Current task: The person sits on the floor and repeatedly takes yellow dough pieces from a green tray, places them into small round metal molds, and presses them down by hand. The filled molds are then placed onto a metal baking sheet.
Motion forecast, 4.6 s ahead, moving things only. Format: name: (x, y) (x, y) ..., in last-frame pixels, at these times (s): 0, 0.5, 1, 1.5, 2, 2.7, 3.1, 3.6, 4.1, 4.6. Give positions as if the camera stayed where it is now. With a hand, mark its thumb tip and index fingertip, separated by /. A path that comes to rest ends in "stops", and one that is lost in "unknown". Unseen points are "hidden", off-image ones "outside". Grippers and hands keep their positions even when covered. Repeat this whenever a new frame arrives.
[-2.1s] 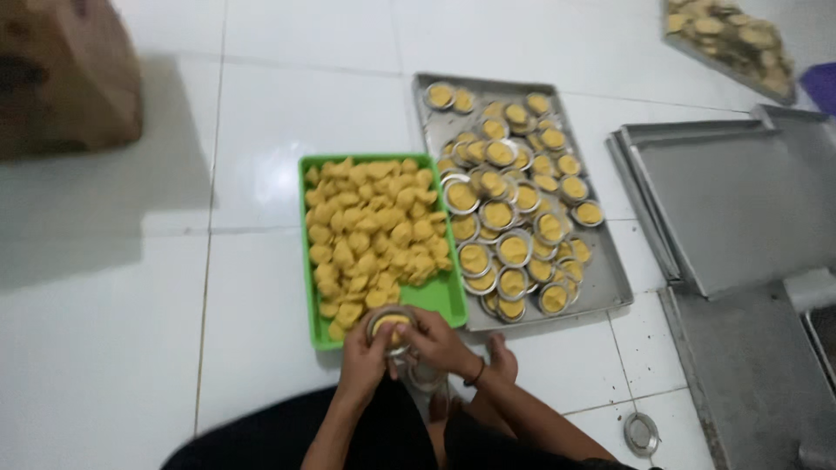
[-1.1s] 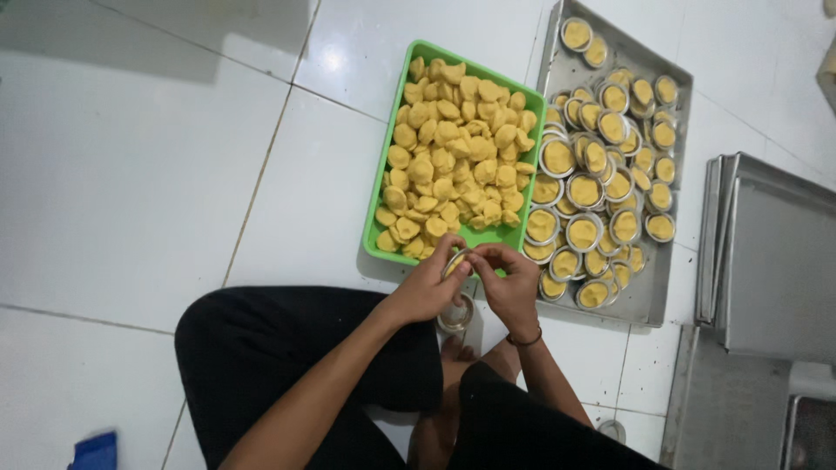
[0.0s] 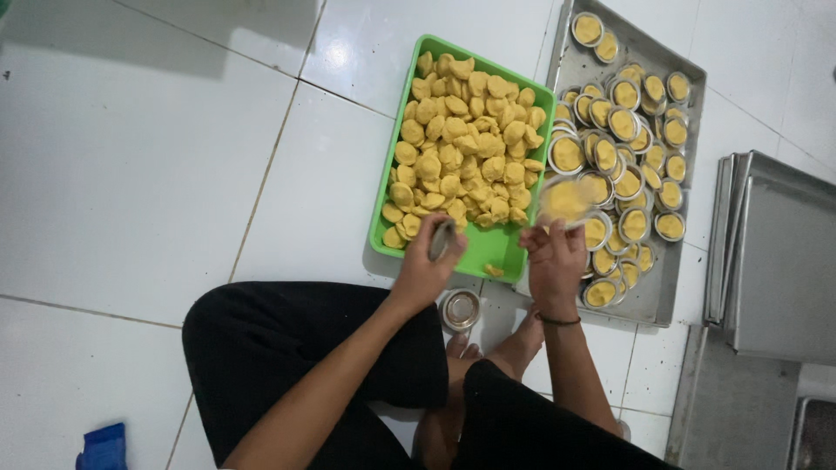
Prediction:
round metal mold: (443, 239) (435, 241) (465, 253) (468, 265) hidden hidden hidden hidden hidden hidden
round metal mold: hidden hidden hidden hidden hidden hidden (470, 318) (477, 291) (468, 283) (474, 265)
yellow dough piece: hidden (501, 187) (466, 254) (468, 266) hidden hidden hidden hidden hidden hidden
yellow dough piece: hidden hidden hidden hidden hidden hidden hidden (543, 286) (511, 277) (475, 266)
left hand: (469, 243)/(456, 232) (439, 238)/(443, 227) (471, 263)/(477, 232) (470, 255)/(483, 241) (463, 335)/(479, 306) (478, 340)/(473, 326) (481, 322)/(458, 323) (481, 302)/(469, 304) (477, 283)/(467, 285) (469, 258)/(483, 250)
right hand: (561, 229)/(560, 222) (491, 195)/(501, 186) (485, 251)/(472, 256) (484, 266)/(473, 268) (438, 245)/(444, 223) (541, 274)/(544, 280) (490, 278)/(489, 280) (523, 299)/(516, 296) (544, 264)/(538, 302) (471, 271)/(473, 238)

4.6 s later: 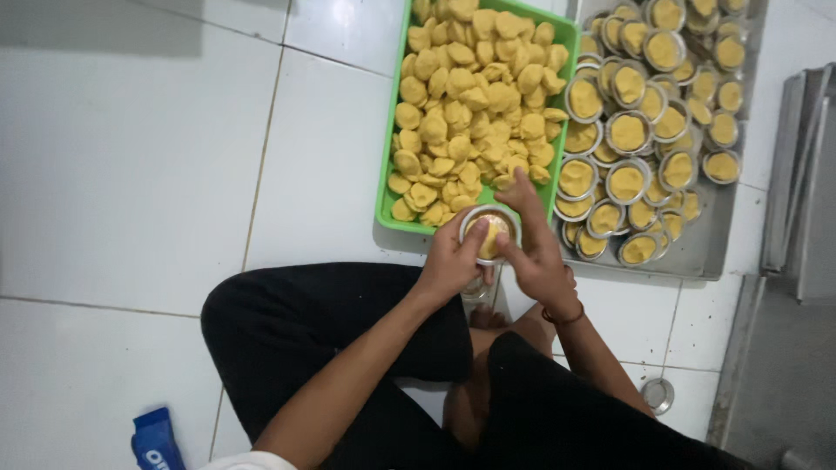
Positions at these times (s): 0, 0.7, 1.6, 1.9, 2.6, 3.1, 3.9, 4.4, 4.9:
round metal mold: hidden hidden hidden (483, 233) (485, 244) (611, 117) stops
round metal mold: hidden hidden hidden hidden hidden hidden (513, 269) (494, 232) (493, 239)
yellow dough piece: hidden hidden (514, 186) (479, 238) (486, 242) (611, 117) stops
yellow dough piece: hidden hidden hidden hidden hidden hidden (604, 217) (498, 233) (494, 239)
left hand: (484, 227)/(500, 216) (510, 245)/(503, 221) (494, 277)/(491, 278) (494, 238)/(497, 218) (487, 238)/(495, 226) (483, 315)/(499, 267) (515, 277)/(500, 280) (486, 226)/(494, 222) (493, 238)/(500, 218)
right hand: (486, 242)/(486, 204) (512, 231)/(517, 251) (506, 209)/(516, 185) (493, 239)/(485, 213) (486, 256)/(489, 245) (512, 191)/(525, 170) (615, 185)/(614, 206) (503, 239)/(504, 206) (510, 234)/(493, 240)

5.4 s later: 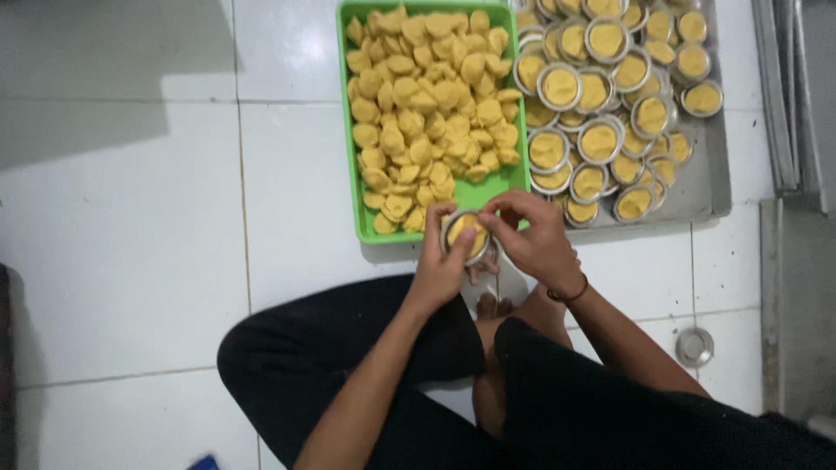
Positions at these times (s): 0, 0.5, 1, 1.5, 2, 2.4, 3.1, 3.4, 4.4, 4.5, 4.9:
round metal mold: (559, 86) (559, 86) (559, 86) (559, 86) (559, 86) (559, 86) (562, 101) (565, 110) (541, 130) (553, 37) (553, 37)
round metal mold: (465, 236) (465, 246) (478, 255) hidden hidden hidden hidden hidden hidden hidden hidden
round metal mold: hidden hidden (462, 231) (452, 238) (459, 239) (460, 238) (467, 239) (459, 237) (462, 236) (439, 229) (431, 222)
yellow dough piece: (559, 86) (559, 86) (559, 86) (559, 86) (559, 86) (559, 86) (561, 101) (562, 111) (541, 130) (553, 37) (553, 37)
yellow dough piece: (466, 235) (467, 246) (477, 256) hidden hidden hidden hidden hidden hidden hidden hidden
left hand: (471, 241)/(464, 225) (467, 240)/(468, 230) (448, 239)/(459, 227) (434, 219)/(456, 225) (451, 222)/(463, 229) (451, 223)/(462, 227) (464, 232)/(469, 237) (474, 233)/(468, 229) (481, 245)/(475, 223) (441, 223)/(448, 224) (435, 221)/(440, 218)
right hand: (478, 226)/(482, 221) (480, 237)/(485, 231) (489, 249)/(498, 238) (497, 238)/(498, 227) (491, 239)/(490, 234) (526, 250)/(506, 219) (564, 109)/(553, 79) (559, 125)/(574, 104) (558, 164)/(562, 159) (504, 181)/(509, 167) (479, 195)/(487, 184)

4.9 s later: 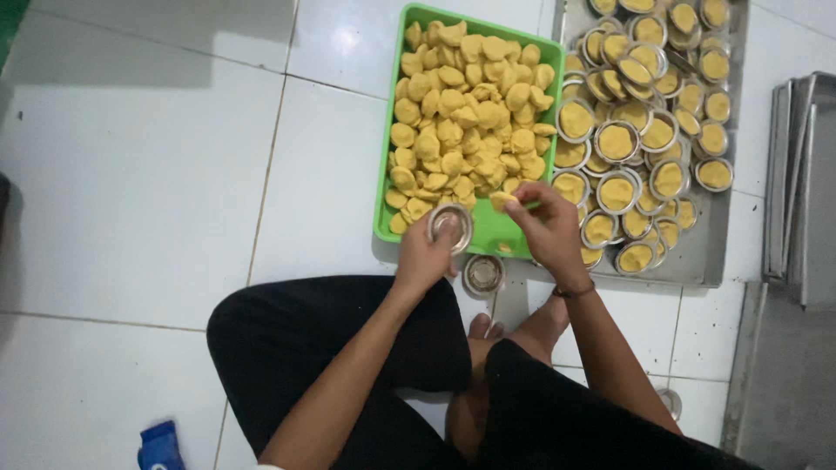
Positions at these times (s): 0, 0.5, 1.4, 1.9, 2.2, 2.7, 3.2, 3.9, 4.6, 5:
round metal mold: (449, 228) (473, 252) hidden hidden hidden hidden hidden hidden hidden hidden
yellow dough piece: (503, 201) (473, 251) hidden hidden hidden hidden hidden hidden hidden hidden
yellow dough piece: hidden hidden hidden (433, 200) (455, 230) (493, 281) (510, 290) (507, 283) hidden hidden
yellow dough piece: hidden hidden hidden hidden hidden hidden hidden hidden (538, 186) (504, 251)
left hand: (454, 228)/(458, 226) (497, 274)/(493, 232) (492, 310)/(492, 282) (481, 305)/(489, 284) (498, 301)/(500, 290) (498, 280)/(503, 258) (515, 294)/(522, 270) (510, 282)/(521, 266) (479, 251)/(468, 240) (487, 256)/(480, 239)
right hand: (501, 212)/(511, 203) (486, 243)/(487, 263) (461, 231)/(463, 209) (434, 220)/(436, 198) (562, 243)/(579, 271) (494, 288)/(494, 266) (516, 292)/(518, 295) (519, 285)/(528, 280) (536, 201)/(541, 184) (507, 251)/(511, 231)

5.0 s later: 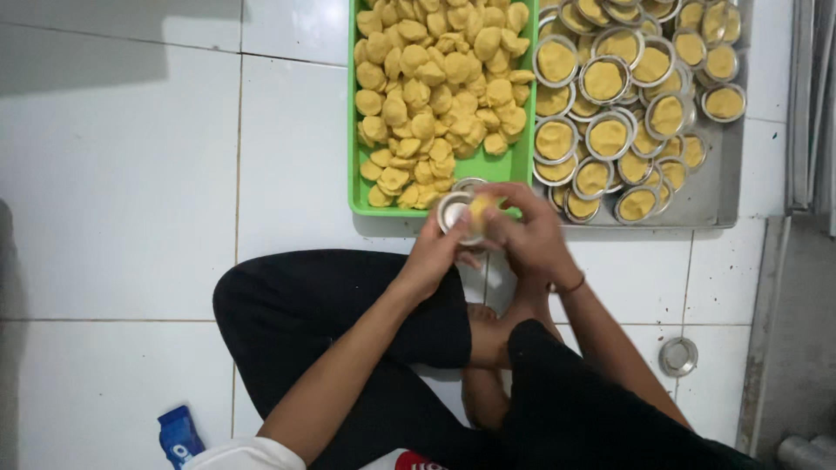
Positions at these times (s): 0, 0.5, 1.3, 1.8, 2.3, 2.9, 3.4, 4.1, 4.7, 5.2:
round metal mold: (461, 217) (475, 242) (573, 130) hidden hidden hidden hidden hidden hidden hidden
round metal mold: (472, 191) (472, 191) (472, 191) (480, 181) (405, 188) (445, 213) (429, 202) (446, 207) (620, 77) hidden
yellow dough piece: (482, 211) (475, 242) (573, 130) hidden hidden hidden hidden hidden hidden hidden
yellow dough piece: hidden hidden hidden hidden (442, 190) (441, 214) (430, 202) (445, 207) (620, 77) hidden
left hand: (467, 219)/(462, 202) (487, 253)/(490, 210) (454, 213)/(453, 185) (417, 188)/(413, 182) (391, 187)/(396, 190) (451, 226)/(451, 190) (428, 197)/(438, 179) (454, 214)/(446, 179) (501, 276)/(494, 232) (469, 282)/(475, 263)
right hand: (485, 212)/(488, 190) (484, 233)/(481, 249) (536, 179)/(520, 181) (497, 184)/(495, 163) (444, 210)/(452, 207) (445, 203)/(451, 222) (476, 204)/(467, 193) (464, 211)/(462, 199) (569, 159)/(547, 155) (432, 206)/(436, 187)

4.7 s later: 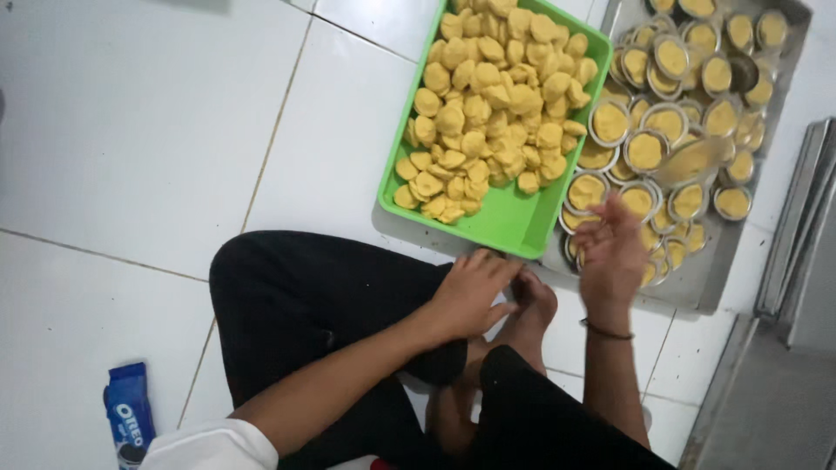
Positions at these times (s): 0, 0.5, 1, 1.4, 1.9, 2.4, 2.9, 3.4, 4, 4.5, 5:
round metal mold: hidden hidden hidden (511, 251) (499, 249) (487, 259) (490, 259) (497, 255) (632, 183) stops
round metal mold: hidden hidden hidden hidden hidden hidden (485, 238) (477, 236) (476, 240) (461, 225) (460, 222)
yellow dough piece: hidden (459, 215) (480, 233) (501, 251) (499, 247) (486, 259) (489, 258) (497, 257) (632, 183) stops
left hand: (517, 311)/(521, 267) (473, 306)/(485, 289) (494, 307)/(501, 297) (495, 244)/(504, 224) (500, 243)/(511, 227) (502, 254)/(497, 237) (508, 268)/(507, 237) (502, 253)/(507, 236) (483, 235)/(487, 226) (466, 220)/(471, 220) (468, 222)/(469, 220)
right hand: (620, 221)/(596, 210) (466, 224)/(475, 207) (581, 242)/(588, 276) (503, 261)/(501, 235) (500, 253)/(502, 260) (510, 248)/(514, 247) (506, 254)/(518, 248) (508, 269)/(518, 261) (567, 229)/(560, 223) (526, 194)/(537, 166) (521, 183)/(529, 156)

